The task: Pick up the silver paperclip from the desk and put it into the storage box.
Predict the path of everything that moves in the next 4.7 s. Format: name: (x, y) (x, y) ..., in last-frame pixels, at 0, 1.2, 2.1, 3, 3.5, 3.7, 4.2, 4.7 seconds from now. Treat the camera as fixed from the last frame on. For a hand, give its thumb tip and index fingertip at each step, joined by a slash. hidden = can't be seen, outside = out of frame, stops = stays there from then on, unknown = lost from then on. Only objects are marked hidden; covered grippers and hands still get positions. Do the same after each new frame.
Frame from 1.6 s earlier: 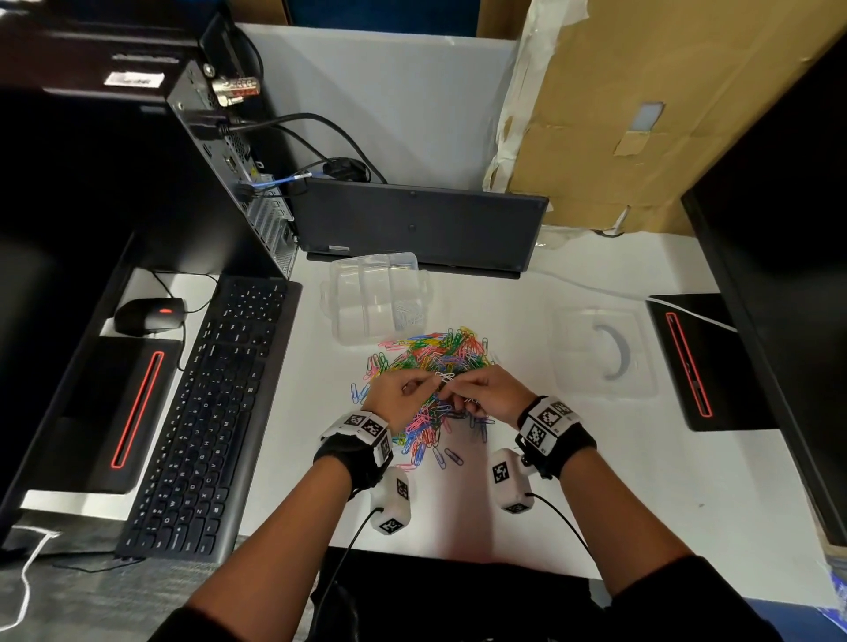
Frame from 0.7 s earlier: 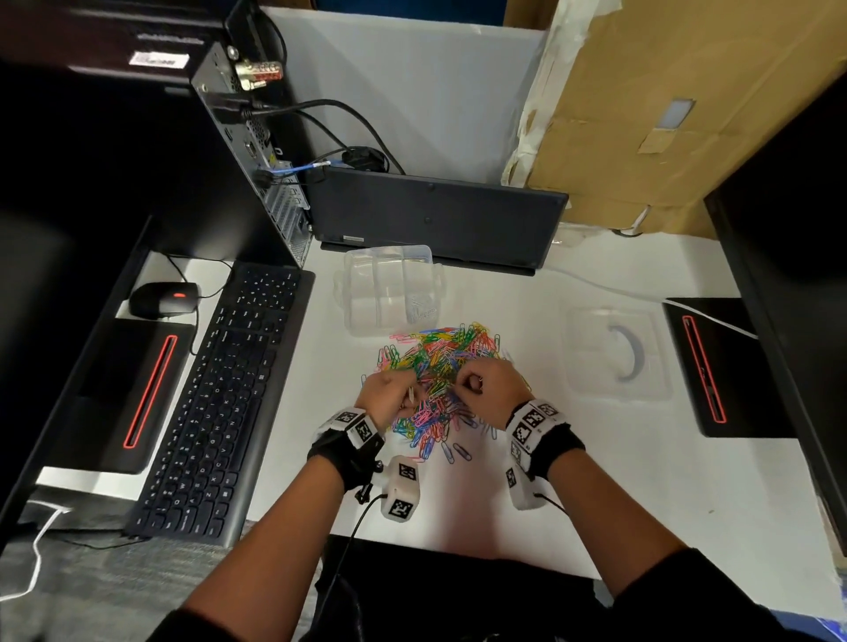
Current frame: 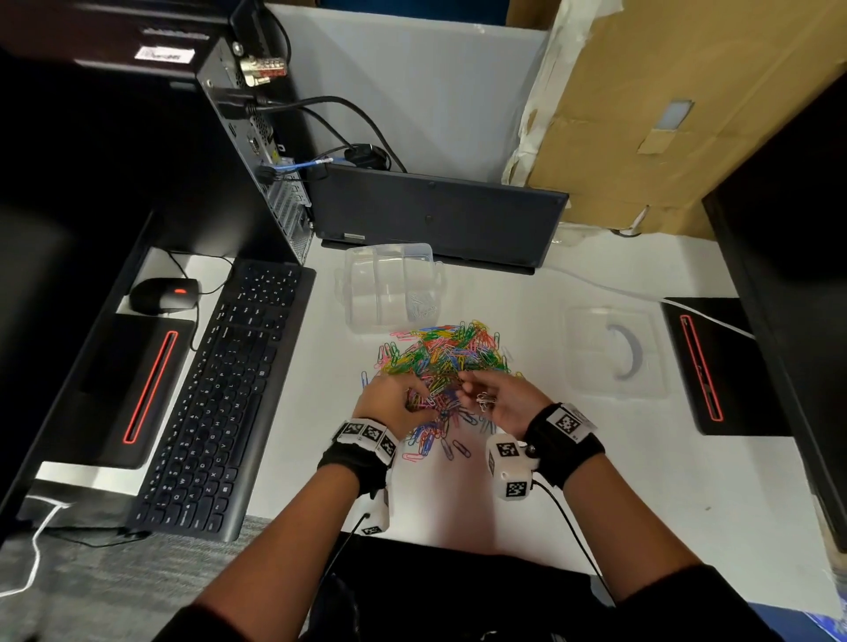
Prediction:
small bunch of silver paperclips: hidden hidden (391, 386) (373, 406) (387, 429) (370, 426) (355, 403) (370, 393)
bunch of silver paperclips: (484, 397) (476, 389) (478, 387) (477, 395) (439, 386) (423, 382) (428, 363) (447, 392)
left hand: (438, 412)/(427, 395) (451, 412)/(442, 402) (409, 384)/(407, 386) (395, 413)/(395, 413) (411, 441)/(402, 441) (394, 432)/(386, 435) (376, 401)/(367, 405) (389, 387)/(387, 399)
right hand: (470, 372)/(461, 378) (451, 389)/(461, 405) (461, 392)/(464, 394) (462, 370)/(465, 383) (443, 368)/(441, 392) (404, 386)/(403, 386) (404, 372)/(408, 375) (427, 365)/(418, 373)

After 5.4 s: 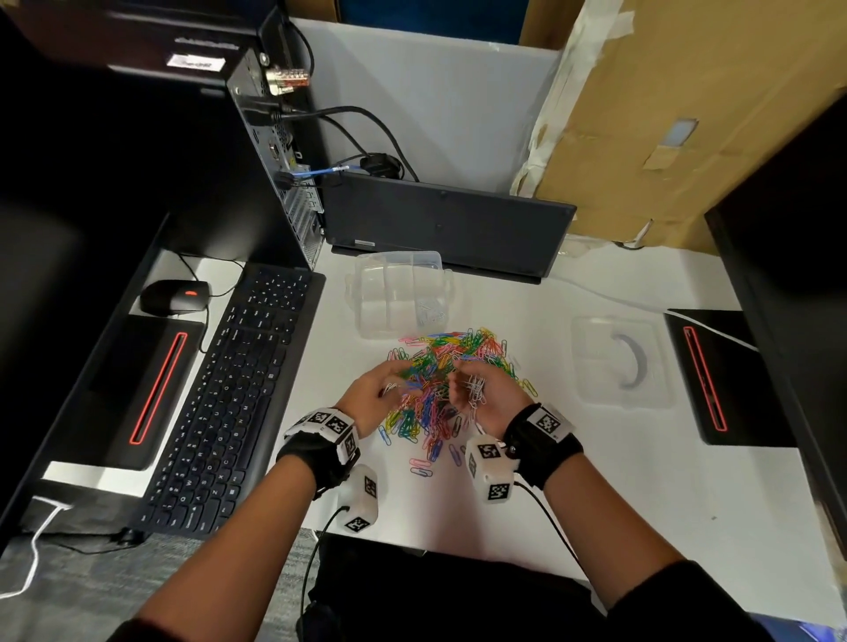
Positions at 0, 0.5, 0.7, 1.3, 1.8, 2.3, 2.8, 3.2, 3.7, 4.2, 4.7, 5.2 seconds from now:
small bunch of silver paperclips: (390, 387) (404, 379) (405, 377) (400, 383) (403, 382) (412, 379) (417, 382) (418, 374) (421, 371) (415, 370) (414, 379) (417, 382)
left hand: (397, 390)/(412, 367) (423, 380)/(431, 366) (426, 377)/(434, 362) (430, 379)/(435, 379) (433, 373)/(439, 380) (442, 371)/(446, 371) (448, 379)/(450, 376) (447, 373)/(450, 365) (448, 369)/(454, 360) (443, 365)/(451, 359) (447, 373)/(449, 376) (453, 379)/(463, 394)
right hand: (459, 368)/(452, 366) (444, 371)/(435, 375) (433, 377)/(430, 389) (460, 372)/(457, 387) (457, 366)/(472, 388) (460, 364)/(472, 384) (466, 361)/(478, 381) (462, 360)/(474, 383) (461, 364)/(469, 386) (452, 379)/(461, 401) (456, 376)/(466, 399) (470, 371)/(480, 394)

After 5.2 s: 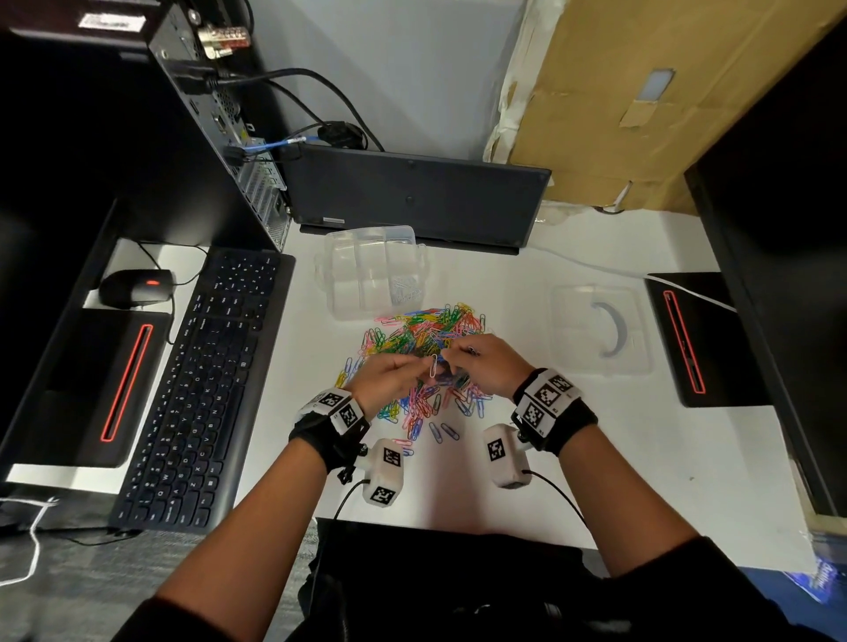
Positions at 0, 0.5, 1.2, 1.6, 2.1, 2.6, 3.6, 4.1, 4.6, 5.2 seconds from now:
small bunch of silver paperclips: (391, 362) (394, 365) (399, 362) (402, 363) (405, 365) (417, 360) hidden hidden (367, 372) (413, 369)
bunch of silver paperclips: hidden hidden hidden (476, 349) (475, 349) (464, 356) hidden hidden (457, 384) (500, 366)
left hand: (428, 357)/(440, 372) (425, 368)/(430, 358) (428, 364)/(431, 352) (431, 366)/(434, 354) (430, 370)/(435, 357) (429, 363)/(439, 362) (370, 356)/(391, 360) (420, 386)/(401, 389) (387, 364)/(382, 370) (426, 369)/(422, 366)
right hand: (446, 348)/(457, 371) (450, 346)/(459, 369) (456, 343)/(468, 367) (452, 344)/(459, 369) (452, 346)/(462, 362) (441, 354)/(454, 370) (404, 416)/(424, 412) (414, 406)/(425, 409) (432, 390)/(437, 397) (480, 354)/(486, 358)

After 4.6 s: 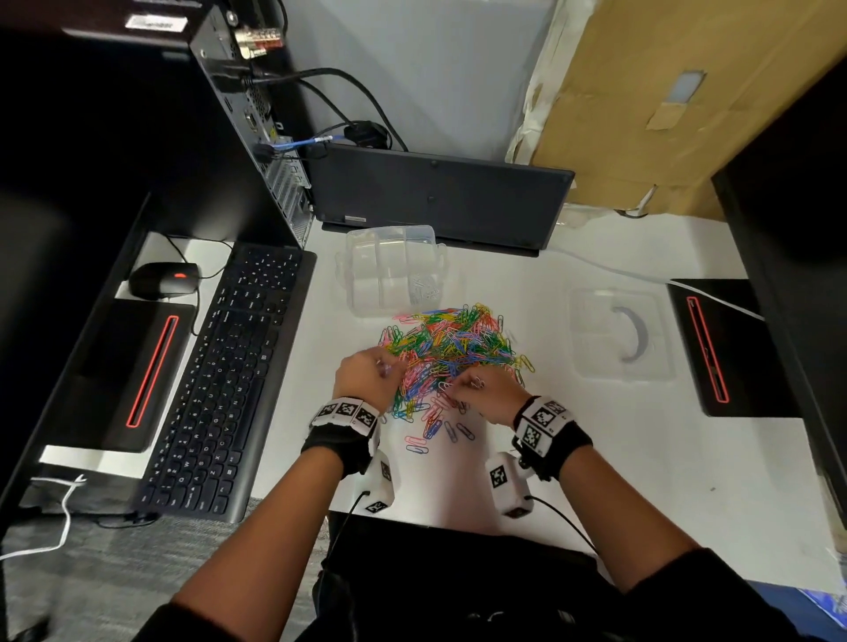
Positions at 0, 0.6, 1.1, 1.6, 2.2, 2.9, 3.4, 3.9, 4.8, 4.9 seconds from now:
small bunch of silver paperclips: (384, 369) (429, 368) (410, 367) (420, 373) (411, 367) (444, 373) (467, 377) (432, 367) (421, 370) (420, 370)
bunch of silver paperclips: (474, 384) (517, 367) (519, 361) (505, 366) (501, 369) (519, 377) (532, 383) (521, 386) (501, 391) (505, 392)
left hand: (405, 362)/(399, 367) (443, 368)/(439, 365) (432, 358)/(428, 365) (431, 374)/(434, 373) (431, 364)/(433, 369) (433, 361)/(451, 359) (489, 384)/(477, 380) (451, 364)/(444, 373) (407, 362)/(403, 367) (405, 361)/(404, 370)
right hand: (449, 389)/(454, 396) (498, 354)/(504, 359) (525, 338)/(513, 341) (477, 367)/(482, 375) (475, 369)/(484, 373) (478, 361)/(479, 368) (510, 345)/(502, 360) (473, 392)/(492, 394) (483, 374)/(492, 385) (483, 372)/(490, 385)

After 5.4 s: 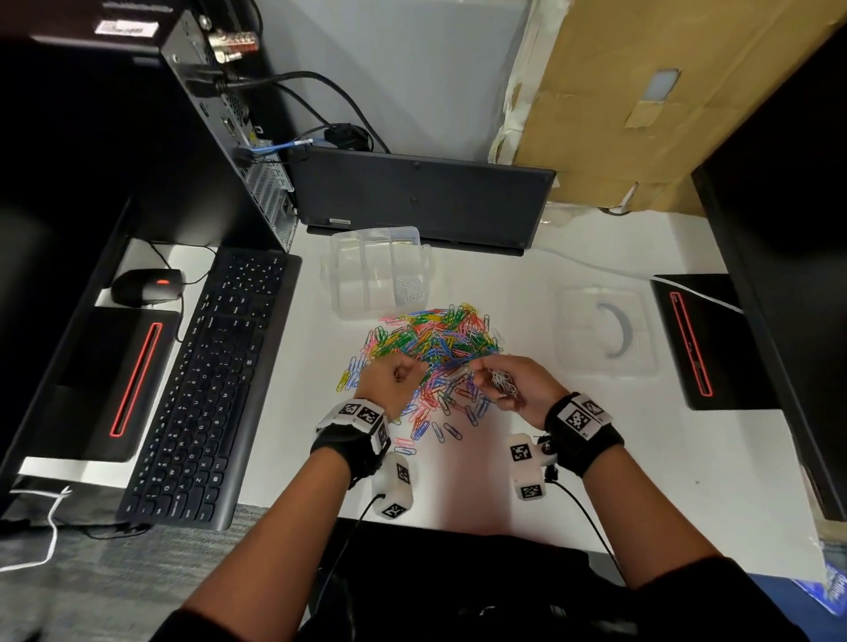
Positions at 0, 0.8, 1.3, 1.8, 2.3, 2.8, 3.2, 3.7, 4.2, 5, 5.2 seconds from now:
small bunch of silver paperclips: (400, 373) (427, 358) (435, 364) (443, 371) (440, 368) (444, 369) (449, 366) (450, 359) hidden hidden hidden
bunch of silver paperclips: (504, 384) (517, 368) (508, 364) (500, 362) (505, 367) (528, 379) (552, 374) (530, 360) (526, 362) hidden hidden
left hand: (425, 365)/(419, 379) (456, 346)/(451, 356) (480, 366)/(486, 358) (464, 375)/(457, 370) (460, 369)/(453, 377) (451, 363)/(444, 374) (464, 357)/(459, 369) (459, 366)/(451, 368) (459, 348)/(479, 369) (387, 286)/(410, 281) (408, 275)/(414, 267)
right hand: (480, 363)/(473, 369) (505, 353)/(515, 360) (512, 352)/(521, 371) (480, 364)/(480, 362) (476, 367)/(481, 376) (499, 353)/(493, 354) (534, 341)/(547, 358) (505, 365)/(509, 366) (502, 366)/(505, 367) (514, 310)/(525, 317) (496, 305)/(503, 310)

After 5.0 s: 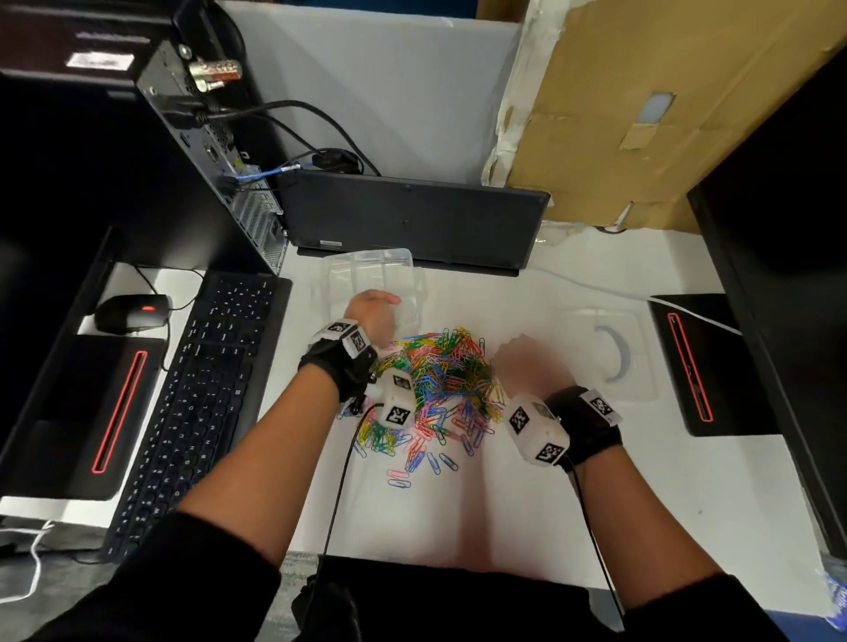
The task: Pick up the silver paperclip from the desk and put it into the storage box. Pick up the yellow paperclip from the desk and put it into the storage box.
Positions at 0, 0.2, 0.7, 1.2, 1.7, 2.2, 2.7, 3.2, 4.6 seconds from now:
left hand: (380, 312)/(403, 307) (402, 299)/(407, 293) (398, 298)/(409, 291) (370, 360)/(390, 352) (386, 367)/(394, 360) (391, 357)/(394, 356) (378, 373)/(386, 366) (384, 380)/(391, 374) (396, 381)/(402, 379)
right hand: (511, 336)/(521, 346) (492, 332)/(499, 338) (450, 329)/(452, 340) (398, 290)/(402, 298) (390, 307)/(390, 309) (463, 321)/(447, 321) (411, 354)/(417, 353) (435, 366)/(424, 364) (499, 360)/(507, 360)

